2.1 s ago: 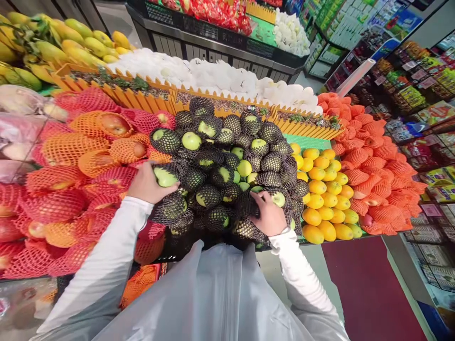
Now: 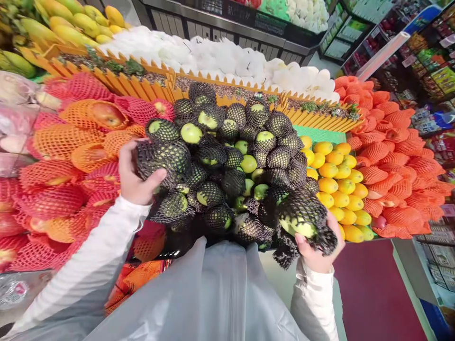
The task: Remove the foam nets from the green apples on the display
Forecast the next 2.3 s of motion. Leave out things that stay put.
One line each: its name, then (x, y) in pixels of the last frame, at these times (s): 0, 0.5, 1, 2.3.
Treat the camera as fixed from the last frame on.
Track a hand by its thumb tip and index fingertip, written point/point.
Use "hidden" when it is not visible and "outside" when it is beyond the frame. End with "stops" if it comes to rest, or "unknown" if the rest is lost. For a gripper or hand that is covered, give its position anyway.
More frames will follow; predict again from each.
green apple in loose black net: (303, 219) (202, 154) (196, 140) (196, 140)
green apple in black net: (163, 163) (160, 154) (162, 149) (162, 149)
left hand: (169, 169)/(151, 143) (176, 165)/(154, 143) (164, 167)/(143, 142) (112, 213)/(81, 195)
right hand: (294, 228)/(315, 205) (195, 173)/(204, 138) (232, 186)/(241, 174) (235, 124)/(217, 82)

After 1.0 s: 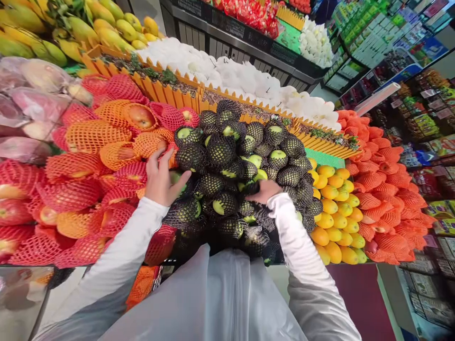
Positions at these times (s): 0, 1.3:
left hand: (190, 174)/(176, 149) (135, 214)/(121, 195)
right hand: (247, 198)/(255, 187) (256, 142)/(246, 104)

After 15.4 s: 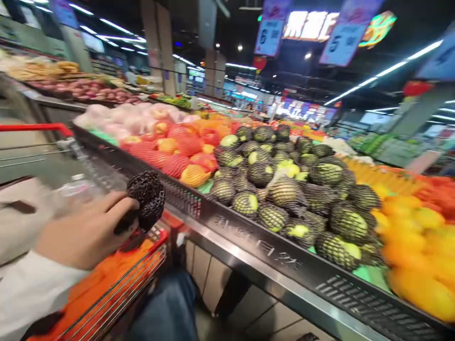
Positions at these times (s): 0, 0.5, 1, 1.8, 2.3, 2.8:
black foam net: (144, 200) (307, 123) (285, 163) (288, 164) hidden hidden
black foam net: hidden hidden (357, 317) (360, 160) (364, 164) (337, 155)
left hand: (133, 225)/(142, 215) (300, 148)/(301, 135) (283, 184)/(284, 172) (286, 166)/(287, 160) (326, 157)/(317, 158) (325, 153)/(321, 160)

